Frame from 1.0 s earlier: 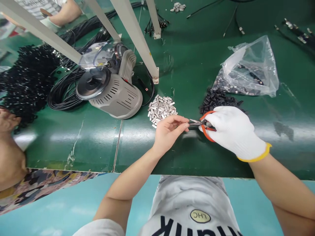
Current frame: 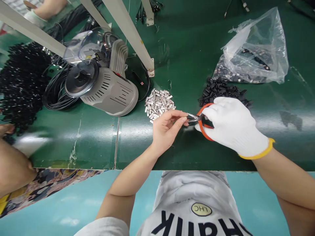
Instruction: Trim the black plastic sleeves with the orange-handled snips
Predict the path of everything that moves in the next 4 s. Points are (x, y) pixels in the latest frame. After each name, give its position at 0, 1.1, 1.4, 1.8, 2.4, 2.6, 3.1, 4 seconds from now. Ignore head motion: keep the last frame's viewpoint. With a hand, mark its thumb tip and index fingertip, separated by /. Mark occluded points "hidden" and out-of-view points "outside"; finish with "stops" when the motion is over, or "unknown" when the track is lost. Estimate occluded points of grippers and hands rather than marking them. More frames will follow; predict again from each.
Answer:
right hand: (206, 121)/(213, 122) (203, 123)/(214, 123) (204, 123)/(215, 124) (205, 123)/(218, 127) (201, 126)/(216, 128) (197, 129)/(215, 125) (199, 129)/(214, 123) (203, 126)/(217, 128)

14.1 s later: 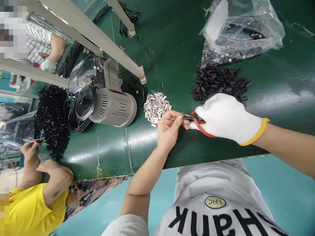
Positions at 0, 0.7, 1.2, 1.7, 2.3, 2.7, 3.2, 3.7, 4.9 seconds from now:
orange-handled snips: (195, 119) (195, 119) (196, 117) (216, 88) (235, 70) (250, 54) (249, 70) hidden (191, 108)
black plastic sleeve with metal insert: (186, 117) (186, 118) (188, 118) (189, 116) (185, 113) (185, 113) (183, 120) (181, 126) (176, 115)
left hand: (183, 116)/(181, 118) (184, 117)/(182, 120) (186, 118)/(183, 119) (182, 112)/(184, 113) (190, 82)/(192, 85) (159, 62)/(159, 51) (192, 99)/(196, 96) (178, 128)/(181, 129) (171, 116)/(171, 114)
right hand: (193, 121)/(210, 119) (194, 121)/(210, 119) (196, 118)/(211, 116) (201, 97)/(215, 95) unknown

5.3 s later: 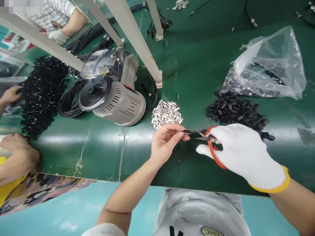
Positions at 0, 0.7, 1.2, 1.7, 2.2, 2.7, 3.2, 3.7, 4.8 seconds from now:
orange-handled snips: (209, 139) (206, 141) (205, 143) (206, 144) (204, 148) (202, 154) (203, 152) stops
black plastic sleeve with metal insert: (187, 132) (191, 138) (192, 139) (194, 141) (188, 135) stops
left hand: (184, 135)/(183, 131) (187, 141)/(188, 137) (187, 143)/(190, 140) (187, 142)/(190, 141) (184, 139)/(183, 136) (182, 141)/(181, 138) stops

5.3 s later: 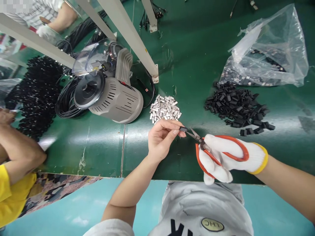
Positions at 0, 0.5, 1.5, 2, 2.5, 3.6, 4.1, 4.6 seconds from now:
orange-handled snips: (201, 142) (200, 142) (201, 144) (200, 142) (202, 133) (201, 139) stops
black plastic sleeve with metal insert: (183, 129) (184, 129) (187, 133) (183, 129) (190, 140) (183, 132) stops
left hand: (179, 132)/(176, 130) (179, 134)/(177, 133) (183, 137)/(182, 136) (179, 133)/(176, 130) (182, 140)/(183, 140) (179, 132)/(181, 128) (179, 135)/(181, 130) (178, 131)/(179, 127)
right hand: (204, 136)/(210, 171) (205, 134)/(206, 168) (201, 146)/(207, 170) (205, 136)/(209, 172) (210, 123)/(208, 158) (211, 127)/(211, 169) (210, 127)/(210, 168) (207, 129)/(209, 168)

